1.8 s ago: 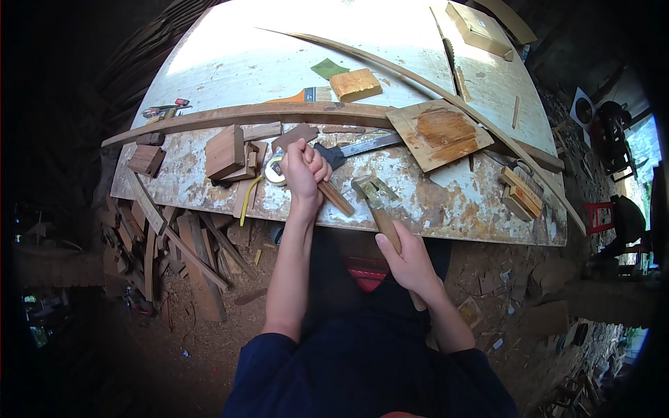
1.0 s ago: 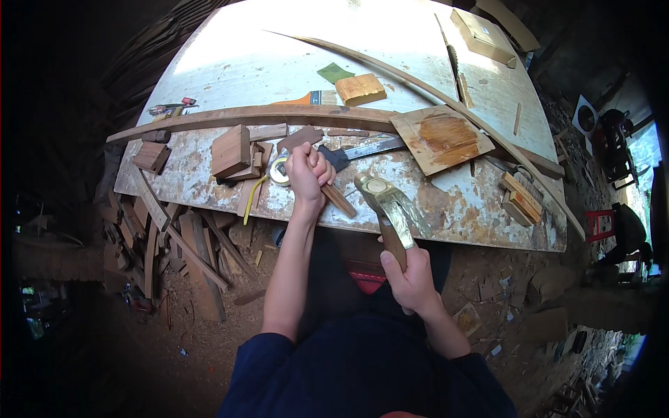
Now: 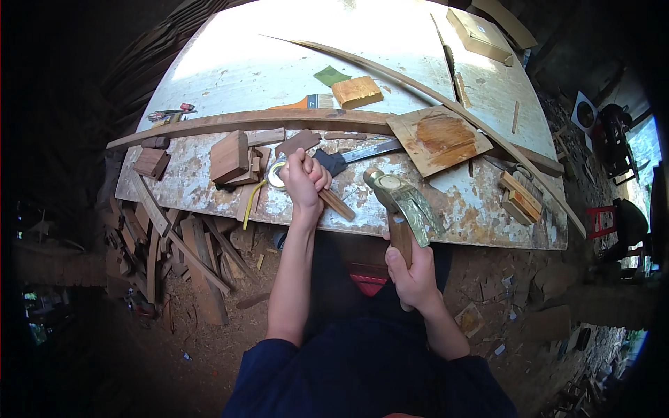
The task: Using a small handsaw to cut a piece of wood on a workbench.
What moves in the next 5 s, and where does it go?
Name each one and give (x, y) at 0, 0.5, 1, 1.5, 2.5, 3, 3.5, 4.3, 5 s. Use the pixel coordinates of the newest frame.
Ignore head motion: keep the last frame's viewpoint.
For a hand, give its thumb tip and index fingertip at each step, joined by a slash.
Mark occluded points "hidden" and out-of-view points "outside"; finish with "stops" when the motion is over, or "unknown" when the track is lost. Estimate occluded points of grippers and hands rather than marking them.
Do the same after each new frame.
claw hammer with wooden handle: (400, 230) (381, 217) (382, 221) (424, 222) (419, 240) (419, 241) (413, 242) (408, 253) (412, 264)
short narrow wooden stick: (329, 198) (327, 195) (327, 196) (362, 196) (364, 202) (366, 204) (352, 210) (354, 205) (356, 224)
left hand: (298, 147)/(305, 168) (295, 147)/(300, 167) (295, 147)/(301, 167) (350, 150)/(347, 149) (376, 234)/(357, 164) (376, 232)/(363, 170) (366, 237)/(359, 199) (346, 231)/(337, 233) (361, 177)/(353, 161)
right hand: (385, 244)/(386, 240) (377, 239)/(380, 239) (377, 239)/(379, 241) (417, 238)/(411, 240) (413, 255)/(416, 242) (415, 254)/(411, 248) (410, 257)/(405, 253) (402, 270)/(403, 262) (405, 275)/(404, 263)

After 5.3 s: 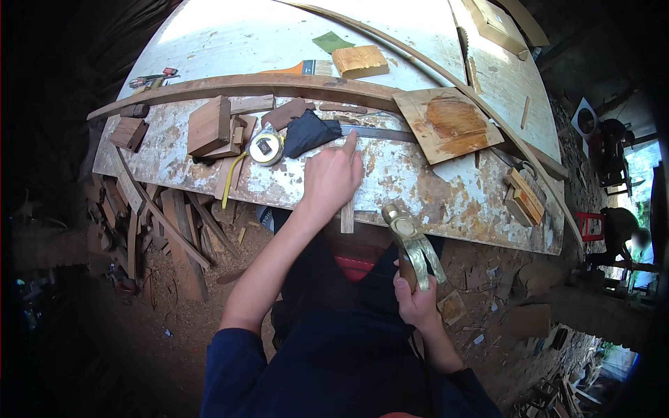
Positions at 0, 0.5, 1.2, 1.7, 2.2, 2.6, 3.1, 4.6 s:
claw hammer with wooden handle: (408, 261) (407, 265) (397, 254) (405, 256) (406, 247) (431, 246) (427, 245) (460, 245)
short narrow wooden stick: (347, 209) (347, 210) (347, 204) (349, 204) (355, 201) (345, 191) (346, 186) (376, 189)
left hand: (357, 156)/(352, 135) (358, 156)/(355, 137) (357, 154)/(355, 137) (357, 152)/(354, 137) (361, 155)/(357, 143) (333, 160)/(326, 144) (322, 164)/(308, 154) (371, 203)/(360, 194)
right hand: (397, 275)/(397, 258) (393, 280)/(397, 265) (393, 271)/(395, 258) (395, 271)/(396, 262) (401, 265)/(398, 257) (425, 262)/(419, 257) (421, 259)/(414, 256) (444, 256)/(431, 244)

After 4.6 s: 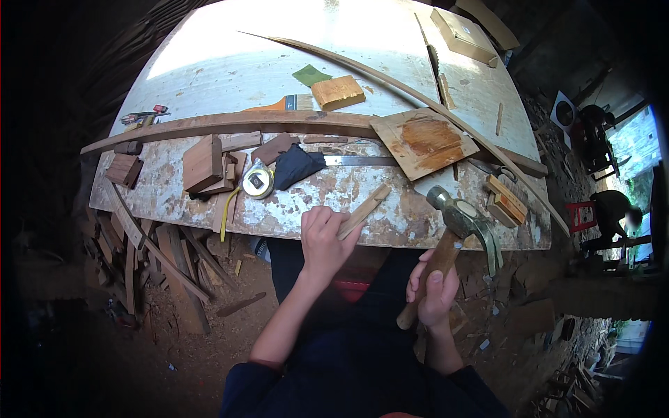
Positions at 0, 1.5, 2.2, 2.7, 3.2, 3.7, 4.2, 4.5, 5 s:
claw hammer with wooden handle: (444, 253) (439, 241) (460, 205) (466, 210) stops
thin metal saw blade: (354, 161) (354, 161) (354, 161) (353, 161) (346, 156) (271, 172) (302, 187) (326, 186) (319, 195)
black cloth wrap: (297, 166) (297, 166) (297, 166) (310, 166) (310, 162) (245, 236) (324, 270) (332, 269) (324, 261)
left hand: (359, 226)/(347, 218) (357, 227)/(344, 217) (356, 227)/(343, 215) (305, 174)/(301, 158) (299, 167)/(305, 154) (241, 229)/(249, 236) (314, 247)/(324, 234) (321, 248)/(335, 238) (326, 259)/(314, 236)
right hand: (431, 265)/(418, 257) (431, 256)/(429, 246) (456, 214)/(467, 198) (462, 213)/(466, 205) (461, 213)/(465, 205) (444, 229)/(448, 221) (335, 276)/(341, 258) (337, 274)/(340, 269) (339, 271)/(340, 267)

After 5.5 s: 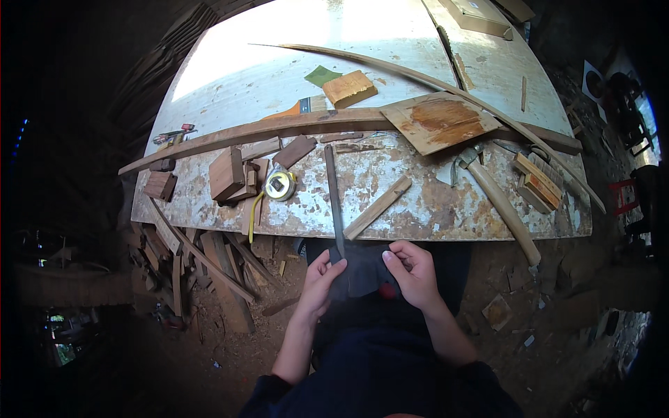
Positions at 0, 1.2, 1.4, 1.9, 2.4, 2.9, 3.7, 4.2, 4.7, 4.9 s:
thin metal saw blade: (336, 204) (339, 212) (337, 211) (335, 214) (335, 212) (334, 212) (327, 216) (328, 216) (328, 211) (318, 211)
black cloth wrap: (364, 272) (338, 291) (336, 285) (337, 284) (336, 288) (337, 290) (337, 284) (342, 283) (363, 284) (364, 283)
left hand: (343, 260)/(346, 254) (329, 259)/(338, 257) (328, 258)/(342, 258) (326, 251)/(334, 243) (326, 258)/(322, 244) (332, 265)/(332, 249) (326, 263)/(324, 243) (328, 273)/(321, 251) (331, 270)/(322, 249) (336, 270)/(329, 251)
right hand: (385, 255)/(384, 260) (350, 272)/(355, 267) (348, 270)/(352, 269) (349, 273)/(357, 275) (345, 272)/(349, 272) (347, 273)/(349, 270) (345, 282)/(346, 278) (369, 263)/(376, 244) (385, 286)/(378, 273) (368, 292)/(361, 276)

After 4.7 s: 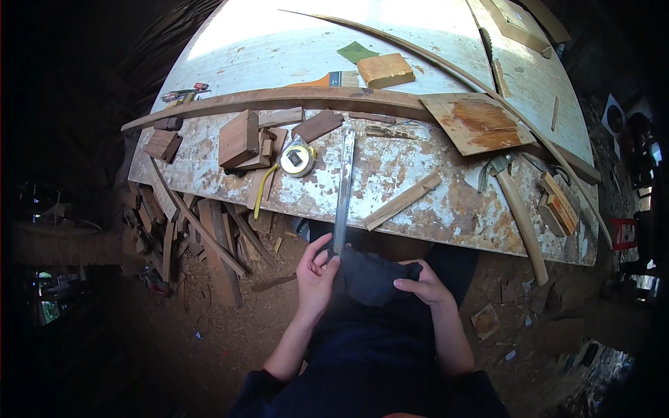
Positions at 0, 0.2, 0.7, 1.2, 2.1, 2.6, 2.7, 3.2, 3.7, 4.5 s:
thin metal saw blade: (344, 195) (333, 194) (333, 196) (344, 193) (346, 191) (341, 191) (335, 196) (308, 205) (293, 197) (278, 241)
black cloth wrap: (370, 278) (373, 278) (338, 268) (338, 268) (338, 269) (334, 266) (336, 270) (332, 287) (349, 269) (350, 285)
left hand: (339, 260)/(332, 236) (344, 260)/(338, 238) (348, 258)/(350, 247) (340, 256)/(349, 240) (326, 265)/(324, 253) (315, 252)/(313, 247) (309, 251)/(306, 245) (333, 267)/(338, 261) (321, 259)/(331, 254) (333, 262)/(340, 252)
right hand: (392, 283)/(385, 268) (377, 289)/(371, 270) (365, 267)/(359, 264) (356, 269)/(349, 256) (355, 264)/(351, 251) (352, 260)/(347, 252) (345, 264)/(347, 263) (339, 291)/(339, 278) (367, 267)/(357, 259) (380, 296)/(384, 290)

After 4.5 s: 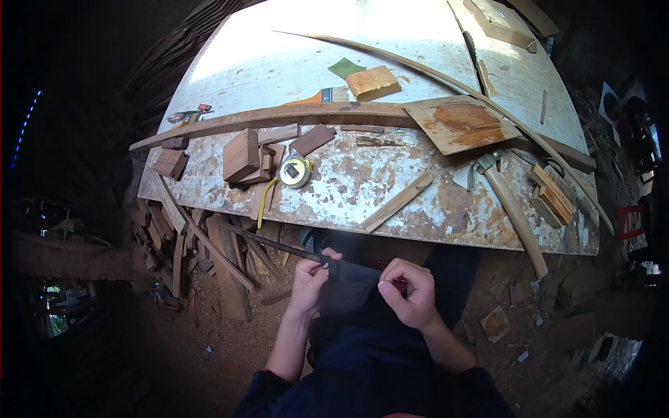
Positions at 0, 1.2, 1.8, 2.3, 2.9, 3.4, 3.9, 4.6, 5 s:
short narrow wooden stick: (398, 202) (398, 202) (398, 202) (398, 202) (398, 202) (398, 202) (398, 202) (397, 207) (395, 227)
thin metal saw blade: (280, 247) (364, 201) (317, 219) (318, 217) (303, 217) (308, 228) (335, 221) (386, 209) (399, 220)
black cloth wrap: (348, 285) (381, 276) (358, 292) (356, 296) (358, 287) (365, 283) (384, 285) (405, 282) (416, 278)
left hand: (333, 265)/(339, 256) (355, 277)/(354, 271) (349, 270)/(362, 269) (342, 270)/(364, 273) (342, 261)/(352, 257) (355, 271)/(364, 261) (388, 275)/(389, 259) (375, 237)/(364, 210) (367, 258)/(352, 237)
right hand: (376, 294)/(379, 289) (380, 273)/(379, 269) (372, 283)/(371, 276) (361, 282)/(355, 277) (358, 289)/(358, 282) (366, 284)/(365, 267) (388, 283)/(384, 288) (405, 276)/(404, 271) (412, 278)/(415, 278)

